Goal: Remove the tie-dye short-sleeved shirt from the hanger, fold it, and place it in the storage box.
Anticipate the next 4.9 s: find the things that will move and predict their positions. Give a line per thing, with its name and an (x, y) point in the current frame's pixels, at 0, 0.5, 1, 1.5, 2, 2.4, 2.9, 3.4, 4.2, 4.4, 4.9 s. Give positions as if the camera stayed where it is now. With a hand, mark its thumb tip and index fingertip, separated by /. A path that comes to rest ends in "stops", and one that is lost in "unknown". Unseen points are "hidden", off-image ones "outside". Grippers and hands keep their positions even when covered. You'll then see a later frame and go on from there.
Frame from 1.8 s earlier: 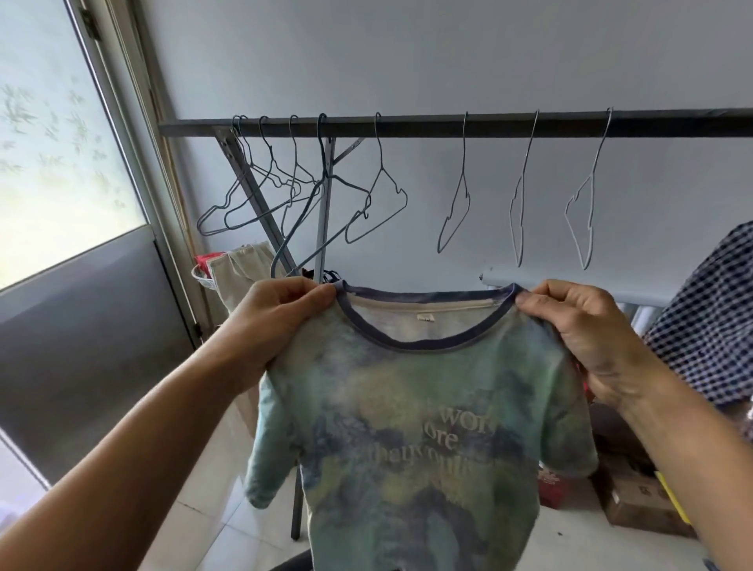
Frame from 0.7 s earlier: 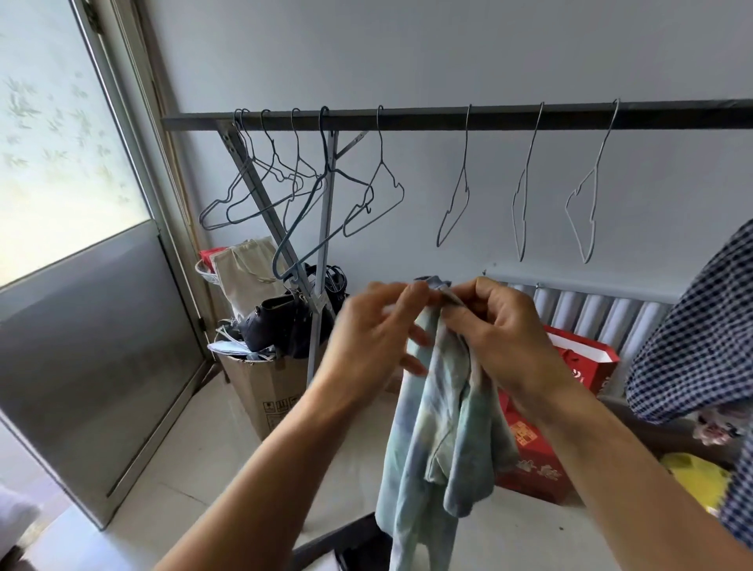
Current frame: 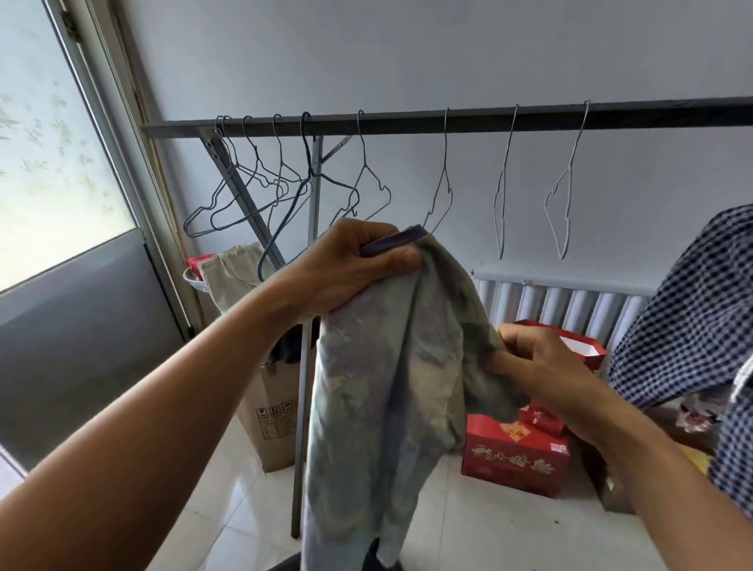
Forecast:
tie-dye short-sleeved shirt: (394, 389) (403, 364) (387, 387) (359, 378) (374, 376) (380, 366) (381, 373) (371, 340) (429, 366) (445, 380) (472, 378)
left hand: (425, 254)/(392, 269) (381, 216)/(388, 267) (386, 194)/(397, 248) (365, 198)/(379, 239) (358, 182)/(374, 220) (330, 182)/(352, 215) (315, 182)/(337, 212) (354, 157)/(341, 168) (342, 216)/(362, 236) (355, 277)/(412, 313) (405, 299)/(423, 337)
right hand: (479, 350)/(474, 358) (541, 260)/(528, 315) (485, 322)/(457, 333) (503, 287)/(488, 288) (428, 322)/(405, 374) (433, 326)/(391, 320) (447, 294)/(438, 309) (424, 334)/(421, 333) (447, 289)/(423, 285) (459, 276)/(432, 274) (467, 281)/(437, 280)

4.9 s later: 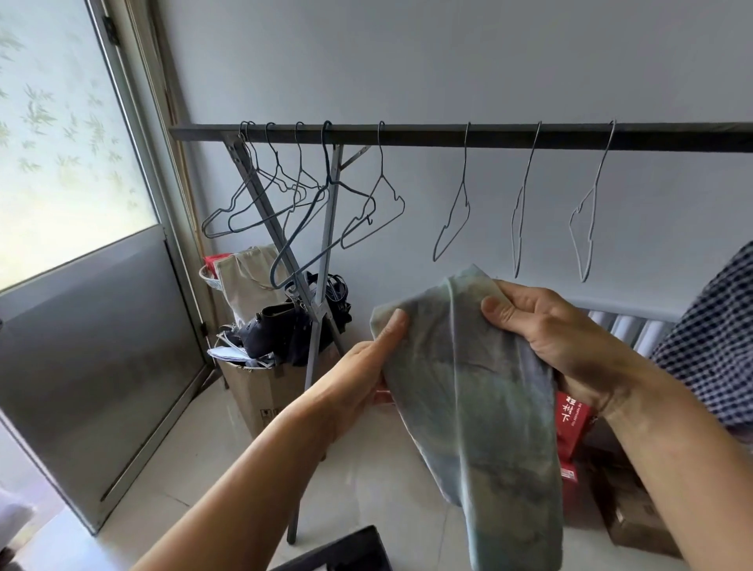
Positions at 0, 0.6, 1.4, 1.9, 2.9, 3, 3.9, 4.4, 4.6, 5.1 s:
tie-dye short-sleeved shirt: (480, 400) (453, 406) (451, 395) (445, 402) (430, 390) (450, 383) (427, 350) (409, 355) (400, 359) (387, 378)
left hand: (415, 315)/(431, 353) (387, 288)/(411, 314) (410, 295)/(397, 309) (409, 340)/(416, 352) (363, 274)/(361, 300) (360, 280)/(354, 297) (403, 327)/(416, 332) (357, 330)/(380, 327) (354, 340)/(382, 336) (340, 383)/(352, 369)
right hand: (479, 300)/(449, 298) (492, 290)/(490, 266) (511, 303)/(488, 308) (504, 277)/(476, 284) (488, 303)/(470, 308) (495, 302)/(480, 305) (463, 344)/(434, 336) (467, 344)/(461, 359) (453, 356)/(401, 397) (421, 364)/(411, 339)

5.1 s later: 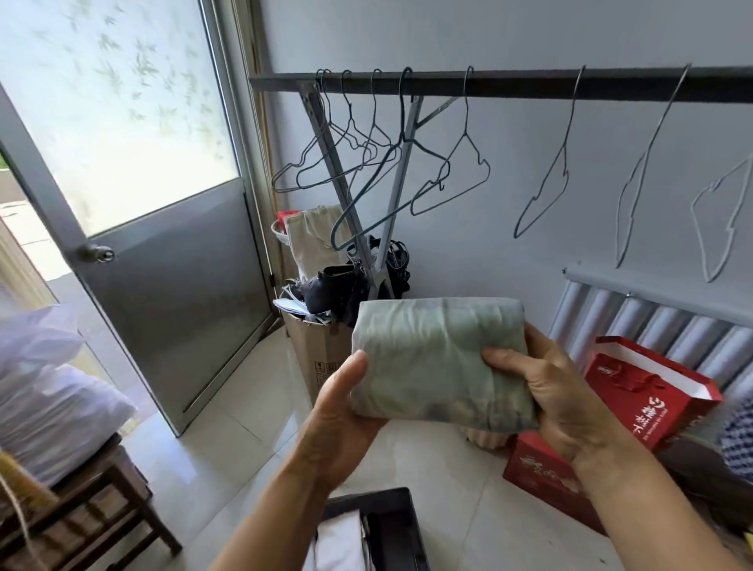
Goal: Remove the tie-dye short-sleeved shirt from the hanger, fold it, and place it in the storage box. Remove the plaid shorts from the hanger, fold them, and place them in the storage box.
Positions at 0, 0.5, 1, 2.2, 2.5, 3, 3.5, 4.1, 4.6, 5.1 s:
tie-dye short-sleeved shirt: (441, 363) (399, 368) (328, 393) (350, 545) outside (350, 557) (355, 562) (355, 562) hidden hidden
left hand: (390, 361)/(404, 345) (348, 327)/(339, 332) (225, 347)/(260, 355) (314, 519)/(312, 524) (322, 559)/(315, 549) outside/(327, 559) (320, 504)/(323, 503) (340, 417)/(352, 419) (476, 416)/(492, 414) outside
right hand: (481, 352)/(473, 322) (415, 317)/(420, 321) (336, 342)/(335, 354) (328, 511)/(328, 518) (342, 546)/(341, 544) (357, 548)/(363, 534) (338, 497)/(336, 493) (357, 431)/(349, 424) (493, 432)/(481, 417) outside

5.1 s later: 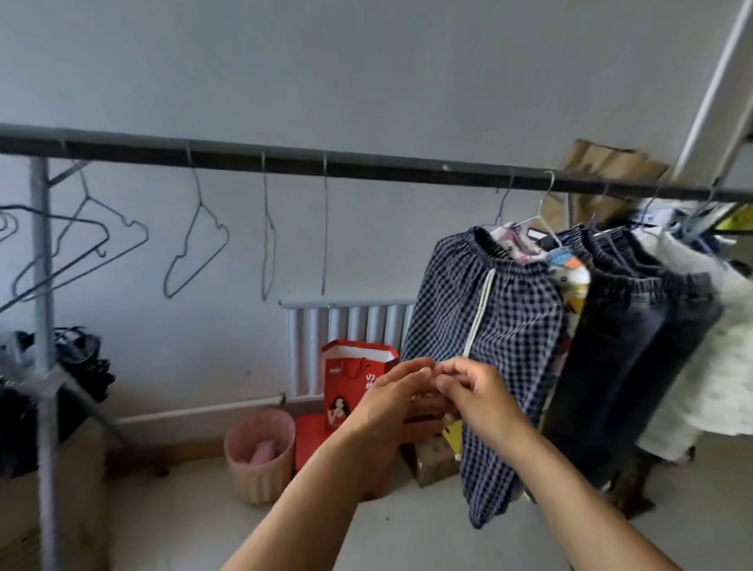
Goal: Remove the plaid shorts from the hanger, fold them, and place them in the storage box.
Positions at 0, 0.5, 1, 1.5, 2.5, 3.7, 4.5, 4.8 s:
plaid shorts: (488, 341) (477, 338) (484, 338) (454, 412) (334, 435) (299, 424) (245, 459) (255, 462)
purple wire hanger: (497, 230) (515, 230) (509, 225) (508, 285) (477, 300) (437, 253) (390, 266) (390, 266)
left hand: (430, 372)/(440, 364) (485, 336)/(494, 335) (449, 305)/(454, 296) (447, 282)/(431, 295) (359, 306)/(365, 313) (308, 289)/(338, 275) (167, 314)/(176, 318) (129, 396)/(136, 358)
right hand: (437, 377)/(425, 376) (523, 264)/(526, 243) (529, 239)/(540, 260) (555, 289)/(544, 314) (601, 266)/(539, 291) (471, 287)/(460, 296) (314, 361)/(329, 374) (310, 332)/(327, 337)

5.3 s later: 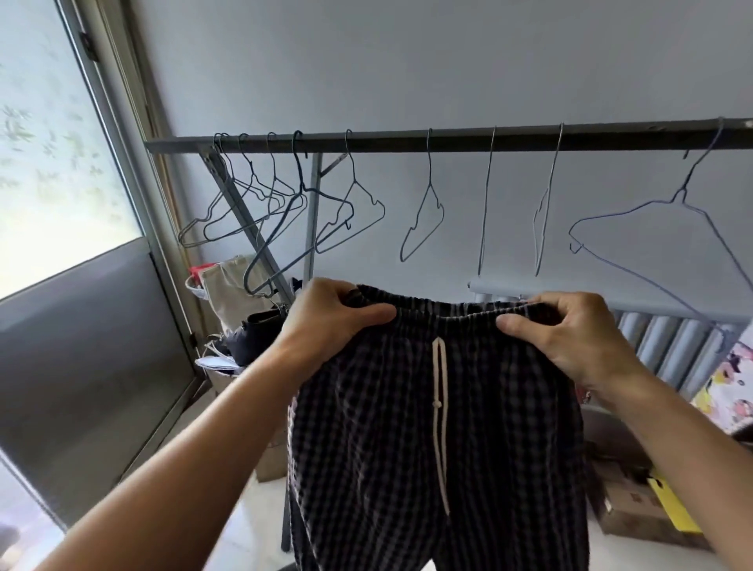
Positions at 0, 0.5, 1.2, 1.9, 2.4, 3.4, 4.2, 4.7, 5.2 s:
plaid shorts: (438, 436) (438, 435) (428, 404) (402, 419) (430, 438) (384, 432) (401, 440) (401, 414) (415, 441)
left hand: (400, 311)/(374, 323) (445, 330)/(426, 333) (424, 298)/(416, 280) (361, 278)/(380, 293) (351, 389)/(387, 390) (337, 356)/(348, 357) (310, 335)/(322, 331) (346, 356)/(332, 314) (336, 380)/(325, 322)
right hand: (494, 320)/(515, 328) (441, 305)/(451, 320) (462, 263)/(451, 253) (454, 369)/(430, 367) (478, 313)/(446, 325) (456, 388)/(448, 362) (495, 321)/(484, 331) (484, 333)/(477, 296) (459, 357)/(465, 297)

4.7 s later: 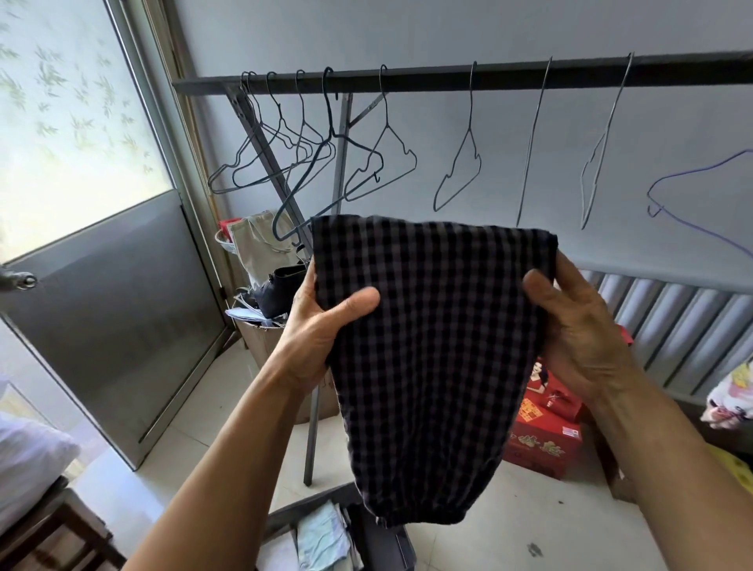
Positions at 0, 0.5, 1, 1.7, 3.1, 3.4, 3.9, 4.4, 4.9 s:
plaid shorts: (429, 359) (440, 387) (451, 404) (439, 400) (419, 376) (426, 369) (405, 366) (342, 341) (268, 313)
left hand: (376, 299)/(363, 258) (364, 325)/(354, 268) (380, 332)/(402, 339) (381, 319)/(390, 311) (355, 326)/(357, 308) (346, 316)/(344, 315) (324, 305)/(315, 300) (298, 299)/(333, 334) (252, 317)/(278, 328)
right hand: (522, 282)/(518, 243) (492, 309)/(503, 247) (505, 292)/(506, 281) (511, 281)/(496, 284) (468, 326)/(461, 320) (477, 309)/(478, 311) (441, 274)/(447, 298) (338, 291)/(357, 293) (237, 370)/(261, 357)

